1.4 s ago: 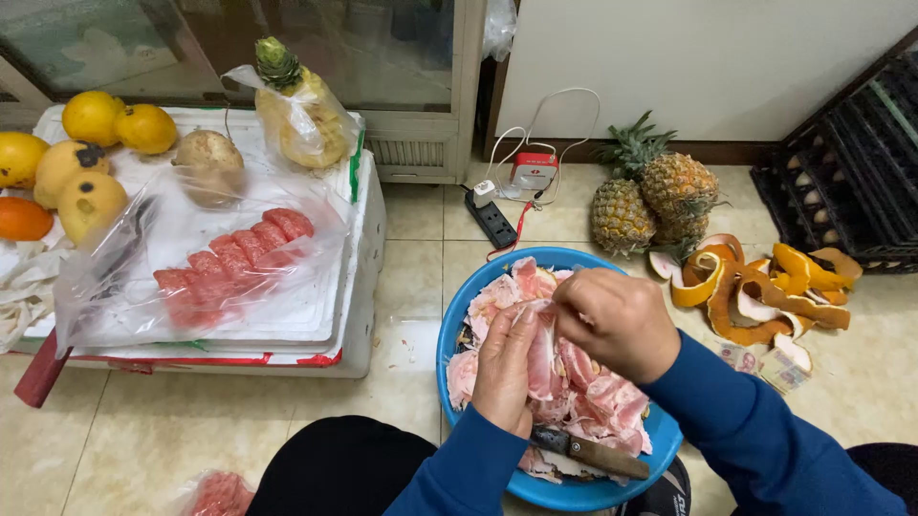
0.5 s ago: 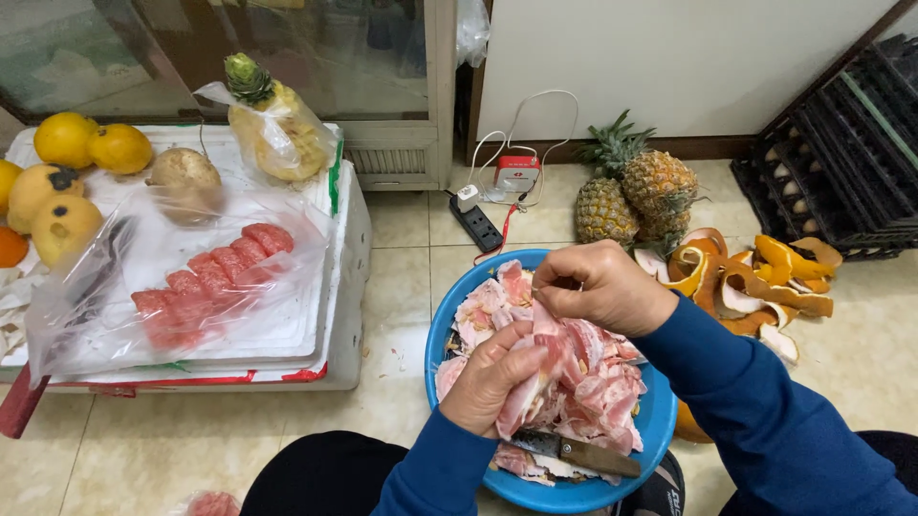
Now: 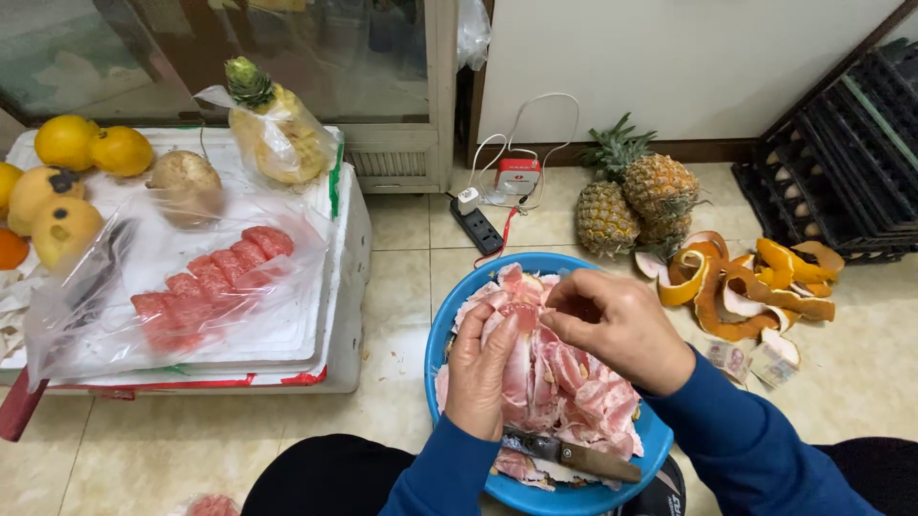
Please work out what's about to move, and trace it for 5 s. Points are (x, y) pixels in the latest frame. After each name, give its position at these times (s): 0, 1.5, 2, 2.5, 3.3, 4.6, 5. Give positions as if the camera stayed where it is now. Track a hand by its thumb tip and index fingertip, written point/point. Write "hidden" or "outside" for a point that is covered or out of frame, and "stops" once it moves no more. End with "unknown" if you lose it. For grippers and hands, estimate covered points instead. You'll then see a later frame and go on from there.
left hand: (510, 326)/(506, 299) (511, 330)/(503, 303) (513, 333)/(509, 304) (499, 325)/(514, 310) (491, 325)/(496, 312) (491, 320)/(508, 316) (540, 341)/(536, 313)
right hand: (551, 320)/(556, 309) (552, 321)/(548, 310) (556, 323)/(551, 313) (559, 334)/(550, 331) (549, 352)/(538, 353) (539, 334)/(538, 335) (560, 326)/(556, 326)

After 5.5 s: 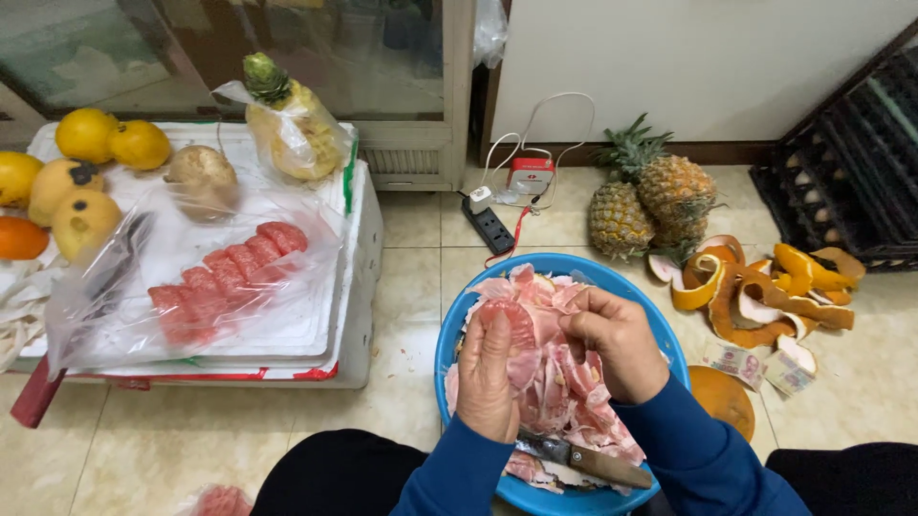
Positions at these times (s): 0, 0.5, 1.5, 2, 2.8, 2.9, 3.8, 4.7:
pink pomelo segment: (509, 337) (493, 324) (484, 324) (480, 320) (477, 317) (478, 317) (481, 315) (465, 327)
left hand: (497, 322)/(512, 302) (466, 321)/(478, 285) (478, 321)/(476, 293) (488, 328)/(464, 292) (498, 323)/(456, 290) (503, 326)/(460, 292) (472, 320)/(443, 288) (441, 308)/(456, 290)
right hand: (571, 324)/(574, 325) (517, 360)/(515, 336) (518, 371)/(517, 363) (515, 361)/(516, 356) (516, 357)/(515, 347) (517, 352)/(517, 346) (548, 350)/(544, 346) (515, 383)/(514, 376)

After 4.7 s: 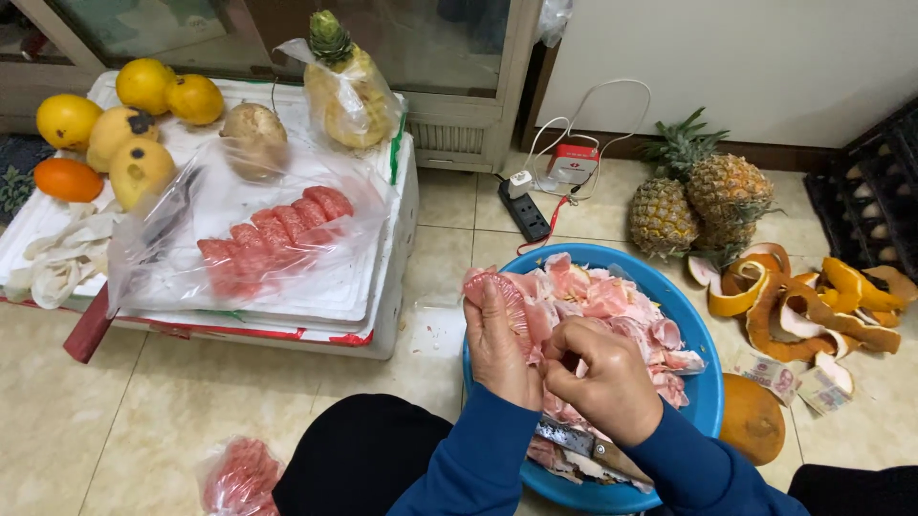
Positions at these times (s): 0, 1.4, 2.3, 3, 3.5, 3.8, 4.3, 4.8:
pink pomelo segment: (505, 310) (511, 307) (521, 305) (537, 314) (541, 315) (542, 318) (541, 315) (506, 318)
left hand: (483, 289)/(497, 273) (515, 293)/(513, 279) (526, 275)/(523, 281) (540, 299)/(541, 276) (540, 292)/(531, 289) (535, 295)/(536, 283) (536, 302)/(541, 284) (487, 289)/(509, 269)
right hand: (552, 371)/(553, 363) (547, 361)/(545, 358) (576, 279)/(583, 281) (564, 316)/(556, 289) (562, 297)/(570, 290) (569, 283)/(577, 280) (572, 301)/(568, 292) (608, 282)/(614, 272)

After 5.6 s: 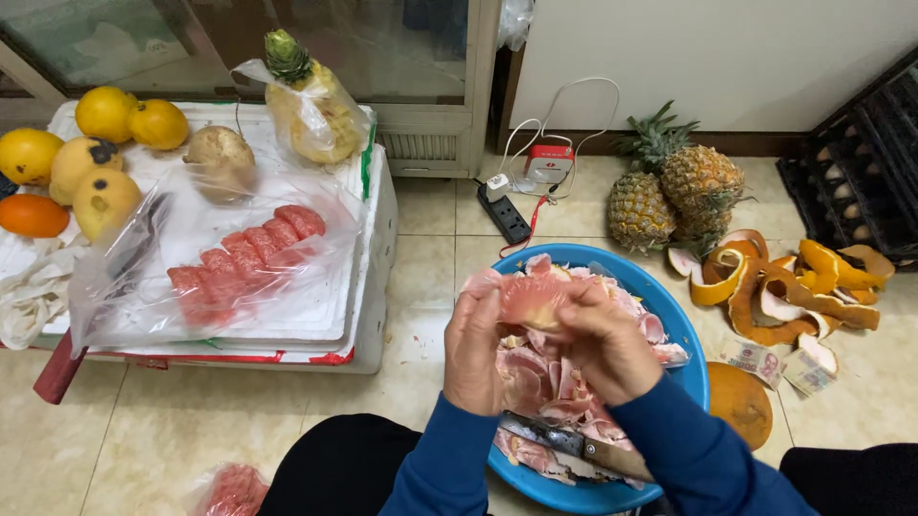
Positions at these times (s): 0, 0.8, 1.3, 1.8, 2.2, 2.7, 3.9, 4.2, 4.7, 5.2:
pink pomelo segment: (534, 301) (544, 313) (546, 316) (539, 327) (510, 331) (504, 325) (480, 324) (479, 323) (487, 325) (499, 328)
left hand: (487, 291)/(499, 280) (526, 302)/(525, 278) (529, 313)/(540, 288) (533, 308)/(541, 295) (488, 299)/(510, 294) (492, 294)/(496, 274) (453, 290)/(459, 272) (451, 295)/(453, 277) (462, 286)/(467, 276) (479, 287)/(489, 276)
right hand: (562, 309)/(556, 288) (566, 302)/(567, 260) (575, 297)/(567, 284) (550, 317)/(538, 292) (573, 313)/(570, 288) (522, 337)/(525, 308) (564, 342)/(577, 297) (505, 371)/(513, 370) (540, 327)/(539, 300) (558, 298)/(554, 293)

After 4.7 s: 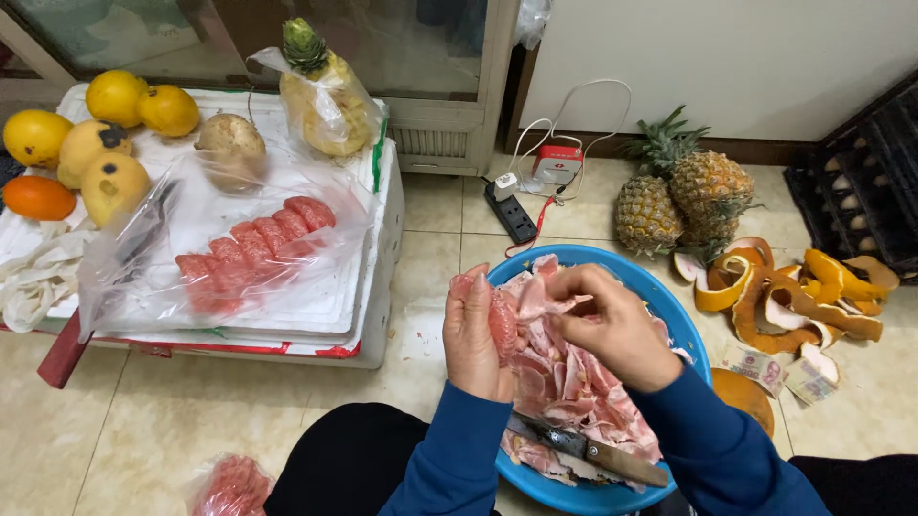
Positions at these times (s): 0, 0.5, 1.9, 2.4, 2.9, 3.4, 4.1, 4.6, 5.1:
pink pomelo segment: (496, 318) (508, 321) (555, 316) (542, 341) (529, 366) (535, 370) (528, 372) stops
left hand: (473, 279)/(477, 269) (489, 280)/(499, 270) (539, 306)/(529, 285) (529, 328)/(524, 306) (521, 352)/(517, 333) (532, 356)/(526, 328) (526, 359)/(510, 324) (523, 358)/(516, 328) (519, 352)/(506, 322)
right hand: (549, 322)/(549, 295) (568, 294)/(565, 288) (567, 312)/(566, 302) (563, 330)/(558, 320) (551, 354)/(543, 347) (551, 353)/(544, 347) (546, 363)/(538, 355) (545, 367)/(542, 355) (539, 371)/(534, 364)

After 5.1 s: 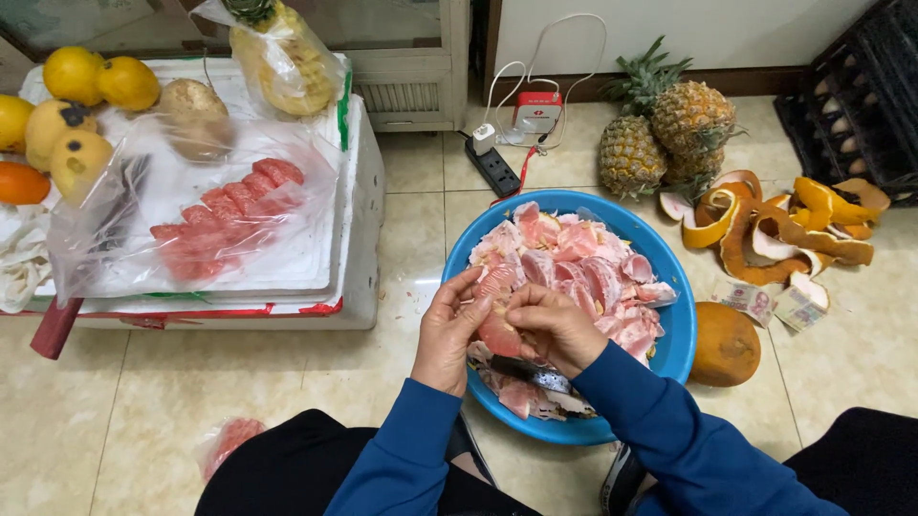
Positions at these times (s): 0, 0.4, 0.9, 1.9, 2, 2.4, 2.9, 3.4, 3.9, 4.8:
pink pomelo segment: (496, 315) (498, 316) (498, 315) (482, 301) (483, 301) (487, 309) (486, 314) (485, 310) (488, 308) (475, 305)
left hand: (489, 297)/(477, 270) (490, 298)/(484, 272) (490, 296)/(482, 270) (480, 291)/(457, 267) (484, 296)/(460, 273) (465, 292)/(451, 270) (467, 293)/(461, 267) (465, 290)/(456, 267) (472, 291)/(461, 267) (447, 288)/(446, 263)
right hand: (512, 315)/(508, 309) (513, 319)/(514, 314) (534, 320)/(519, 306) (495, 333)/(498, 323) (497, 330)/(499, 322) (524, 324)/(530, 309) (507, 339)/(506, 331) (511, 334)/(512, 312) (509, 343)/(506, 333) (526, 332)/(528, 327)

